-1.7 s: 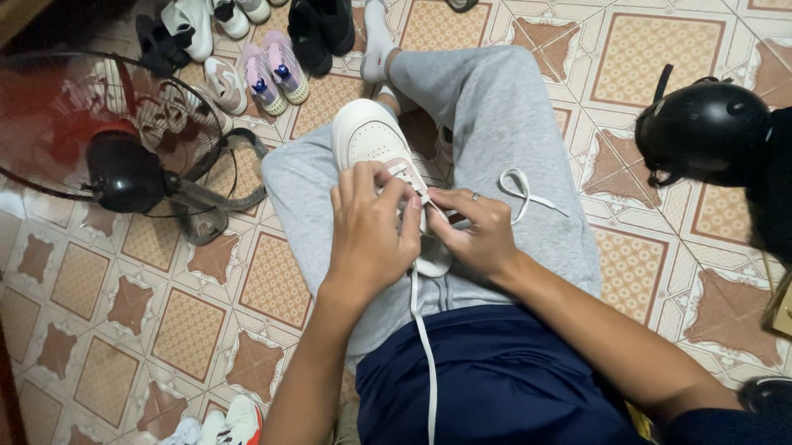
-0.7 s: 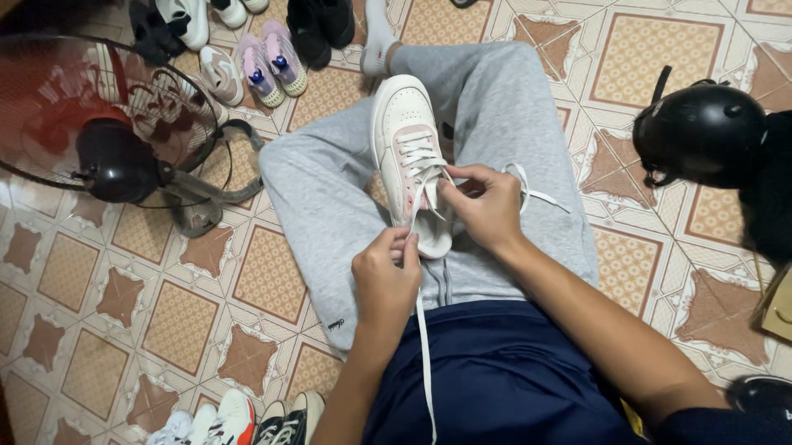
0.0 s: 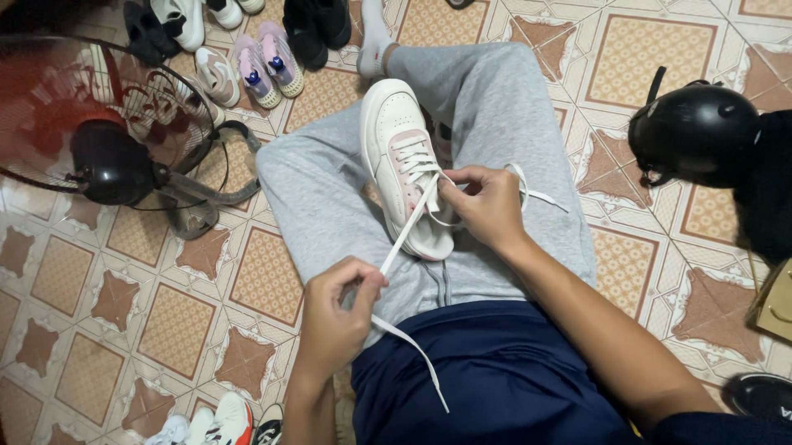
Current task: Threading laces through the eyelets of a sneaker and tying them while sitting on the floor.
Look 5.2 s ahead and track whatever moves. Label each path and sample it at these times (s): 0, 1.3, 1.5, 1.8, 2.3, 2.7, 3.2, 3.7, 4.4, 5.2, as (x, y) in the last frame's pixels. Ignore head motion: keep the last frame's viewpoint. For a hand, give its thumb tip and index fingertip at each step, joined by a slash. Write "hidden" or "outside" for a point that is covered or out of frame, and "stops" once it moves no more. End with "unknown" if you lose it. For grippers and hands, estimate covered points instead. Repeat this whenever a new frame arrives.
white and pink sneaker: (405, 167) (406, 167) (409, 168) (410, 166) (410, 170) (413, 171) (425, 171) (397, 167) (408, 180) (410, 169)
white shoelace: (421, 198) (426, 181) (429, 182) (432, 180) (434, 180) (440, 187) (440, 190) (409, 190) (400, 188) (424, 184)
left hand: (379, 276)/(387, 288) (427, 230)/(428, 184) (437, 224)/(424, 172) (449, 223)/(440, 187) (440, 207)/(458, 187) (436, 216)/(461, 207) (400, 241)/(416, 230) (397, 286)/(428, 277) (161, 147)/(154, 119) (346, 141)/(310, 126)
right hand: (444, 185)/(444, 174) (448, 191)/(449, 182) (449, 189)/(449, 180) (452, 187)/(452, 177) (448, 191)/(449, 182) (452, 204)/(458, 187) (467, 203)/(466, 198) (442, 204)/(429, 181) (458, 200)/(451, 208) (698, 167)/(666, 186)

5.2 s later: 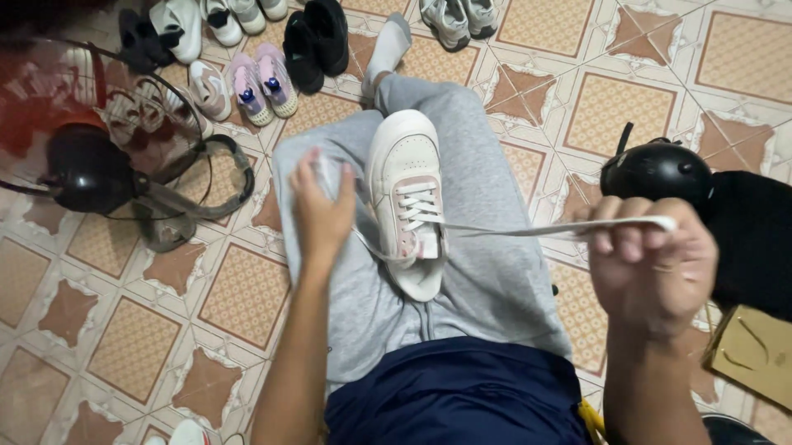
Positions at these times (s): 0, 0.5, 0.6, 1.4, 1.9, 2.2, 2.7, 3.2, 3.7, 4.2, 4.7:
white and pink sneaker: (408, 203) (447, 197) (446, 196) (452, 197) (414, 190) (394, 183) (400, 180) (401, 180) (401, 178) (398, 177) (395, 174)
white shoelace: (427, 220) (470, 207) (470, 206) (460, 196) (456, 192) (430, 177) (427, 179) (428, 176) stops
left hand: (350, 170)/(316, 151) (421, 232)/(412, 232) (416, 230)/(408, 229) (432, 215)/(430, 189) (393, 216)/(402, 196) (382, 207)/(391, 196) (402, 207)/(392, 192) (405, 208)/(392, 186) (404, 206)/(393, 185) (403, 207)/(393, 187) (405, 211)/(386, 182)
right hand: (677, 233)/(649, 246) outside/(773, 218) outside/(775, 212) unknown

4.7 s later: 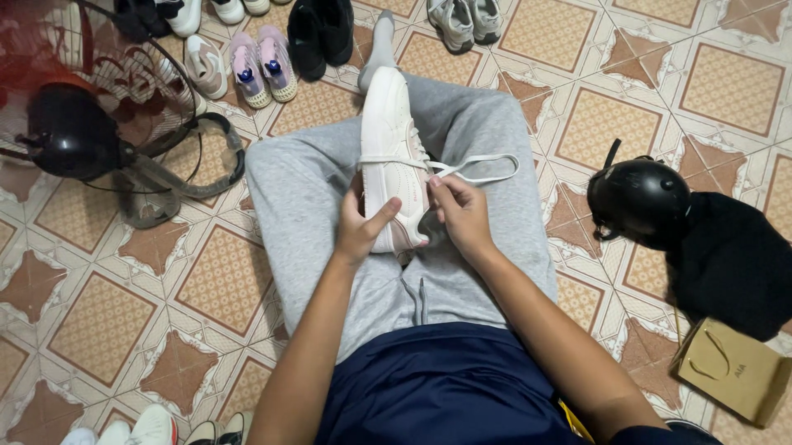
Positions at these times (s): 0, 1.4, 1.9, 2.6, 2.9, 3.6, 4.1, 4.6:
white and pink sneaker: (394, 163) (396, 174) (396, 174) (412, 183) (399, 174) (401, 163) (368, 157) (360, 159)
white shoelace: (432, 166) (433, 170) (425, 180) (430, 174) (411, 172) (413, 171) (387, 162) (388, 161)
left hand: (404, 198)/(384, 170) (441, 232)/(395, 173) (418, 228)/(364, 173) (397, 215)/(397, 177) (386, 200)/(384, 173) (378, 212)/(383, 172) (358, 203)/(353, 170) (357, 197)/(351, 173)
right hand: (434, 177)/(425, 191) (426, 193)/(416, 193) (427, 206)/(416, 201) (453, 205)/(444, 200) (470, 214)/(463, 212) (525, 202)/(523, 190) (612, 191)/(612, 172) (617, 207)/(612, 195)

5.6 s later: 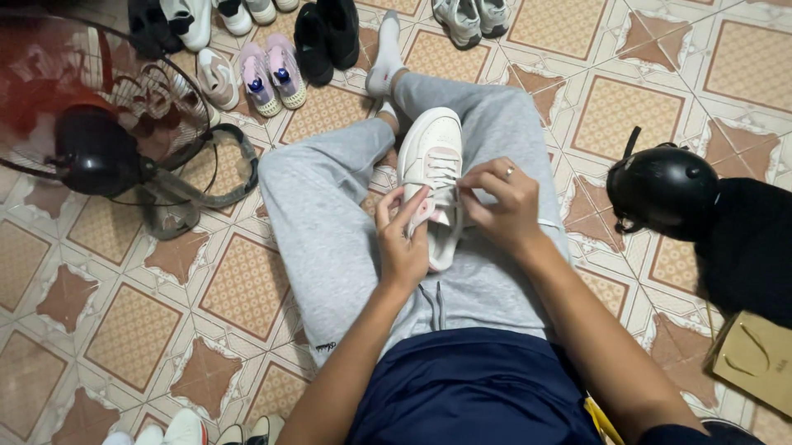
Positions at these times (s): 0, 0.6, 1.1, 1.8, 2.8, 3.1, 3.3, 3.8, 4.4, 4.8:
white and pink sneaker: (432, 185) (426, 180) (410, 181) (428, 180) (457, 186) (457, 189) (454, 191) (455, 197) (456, 202) (461, 210)
white shoelace: (443, 183) (426, 177) (407, 179) (424, 189) (445, 219) (453, 221) (453, 226) (464, 215) (473, 211) (481, 221)
left hand: (427, 217)/(429, 186) (405, 210)/(409, 187) (393, 206)/(389, 195) (400, 208)/(399, 186) (407, 218)/(419, 214) (420, 223)/(437, 223) (428, 226)/(439, 234) (458, 237)/(453, 245) (406, 200)/(428, 195) (315, 136)/(306, 128)
right hand: (460, 183)/(461, 185) (421, 193)/(430, 196) (436, 201)/(444, 216) (494, 223)/(506, 245) (430, 197)/(433, 196) (456, 220)/(462, 211) (454, 226)/(460, 217) (493, 221)/(494, 213) (576, 198)/(554, 173) (630, 207)/(623, 189)

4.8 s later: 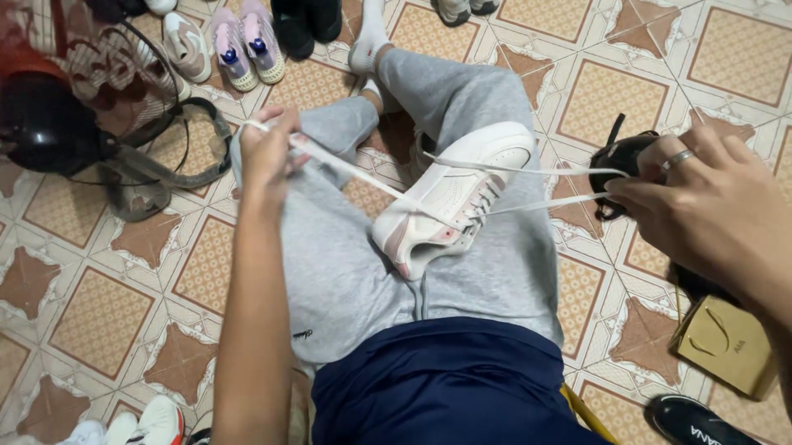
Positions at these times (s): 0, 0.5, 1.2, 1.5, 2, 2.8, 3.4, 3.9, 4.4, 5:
white and pink sneaker: (453, 198) (451, 187) (456, 187) (457, 187) (459, 188) (454, 188) (445, 187) (439, 182) (433, 179) (431, 174)
white shoelace: (474, 210) (462, 195) (463, 191) (461, 193) (463, 198) (457, 195) (452, 184) (440, 176) (434, 175) (434, 171)
left hand: (299, 115)/(289, 106) (449, 199)/(454, 176) (445, 185)/(445, 172) (439, 172)/(439, 169) (431, 167)/(432, 163) (422, 163)/(417, 153) (415, 158)/(417, 148) (369, 148)/(399, 152) (355, 144)/(401, 155) (383, 147)/(398, 160)
right hand: (625, 198)/(617, 180) (648, 174)/(657, 167) (562, 272)/(572, 270) (525, 262)/(517, 229) (515, 223)/(500, 239) (540, 238)/(538, 231) (577, 239)/(574, 233) (512, 194)/(511, 188) (486, 187)/(491, 185) (475, 187)/(483, 185)

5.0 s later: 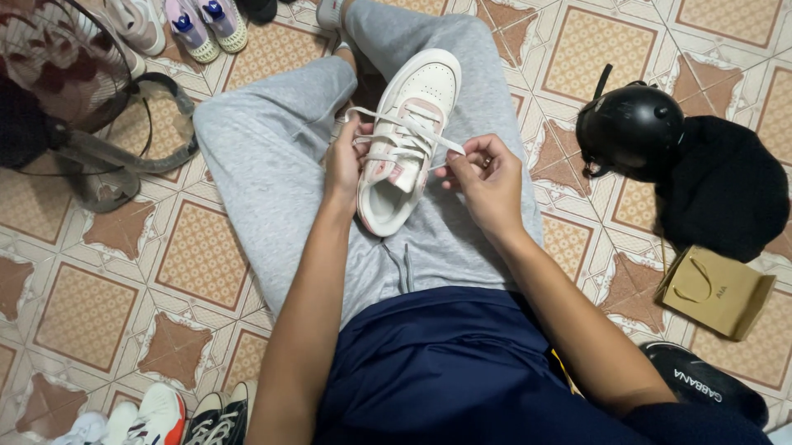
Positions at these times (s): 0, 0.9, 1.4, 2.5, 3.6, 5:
white and pink sneaker: (407, 141) (412, 137) (412, 137) (412, 137) (410, 145) (432, 159)
white shoelace: (410, 137) (412, 135) (416, 135) (420, 139) (422, 160) hidden
left hand: (352, 115)/(371, 128) (386, 153)/(356, 145) (422, 176)/(424, 171) (428, 172)/(425, 171) (276, 242)/(275, 247) unknown
right hand: (453, 152)/(462, 149) (454, 152)/(464, 150) (437, 169)/(460, 163) (427, 186)/(429, 182) (439, 189)/(439, 175) (444, 209)/(452, 176)

